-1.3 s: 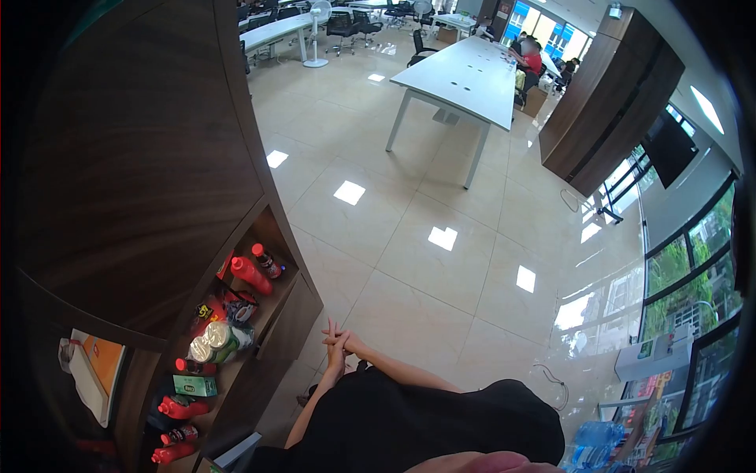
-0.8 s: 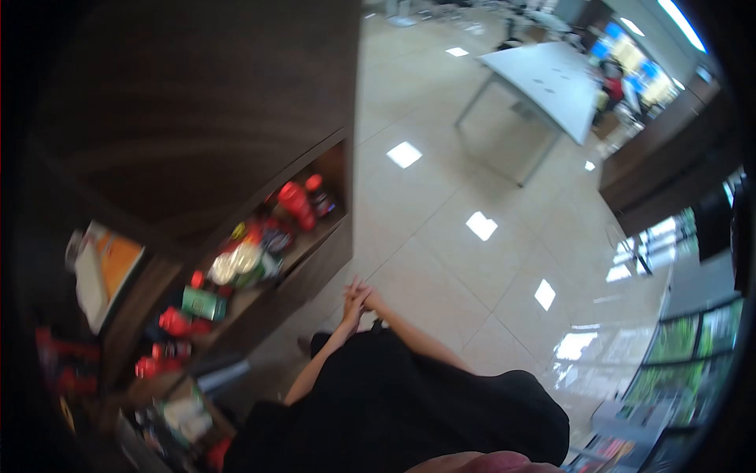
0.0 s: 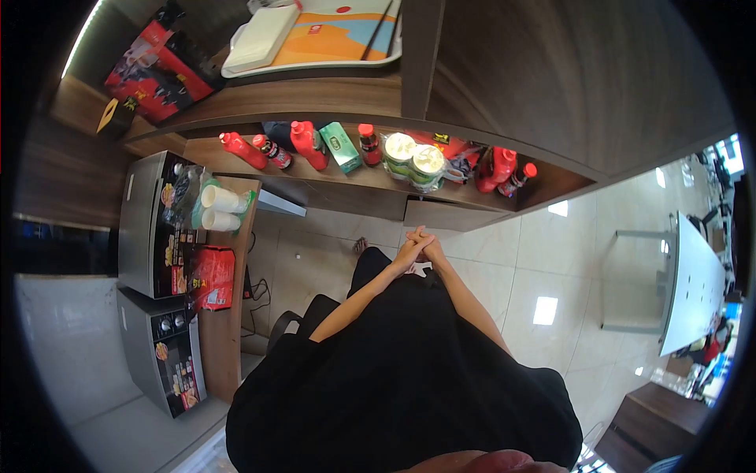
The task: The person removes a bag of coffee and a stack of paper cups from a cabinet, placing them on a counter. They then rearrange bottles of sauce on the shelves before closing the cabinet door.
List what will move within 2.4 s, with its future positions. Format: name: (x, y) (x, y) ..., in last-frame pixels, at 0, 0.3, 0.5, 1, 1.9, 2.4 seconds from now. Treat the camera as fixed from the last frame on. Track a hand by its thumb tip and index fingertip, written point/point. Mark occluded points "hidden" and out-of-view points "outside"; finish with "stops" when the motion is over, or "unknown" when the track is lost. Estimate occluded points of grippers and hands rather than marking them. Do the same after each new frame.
dark wooden cabinet door: (567, 83) (567, 83) (567, 83) (567, 83) (611, 57) (632, 82)
left hand: (430, 238)/(424, 228) (430, 235)/(417, 216) (420, 197)/(391, 177) (479, 12)/outside (488, 80)/(459, 46) (537, 268)/(489, 183)
right hand: (410, 234)/(409, 237) (409, 224)/(408, 229) (419, 220)/(419, 215) (462, 243)/(458, 239) (462, 285)/(461, 281) (492, 241)/(515, 228)

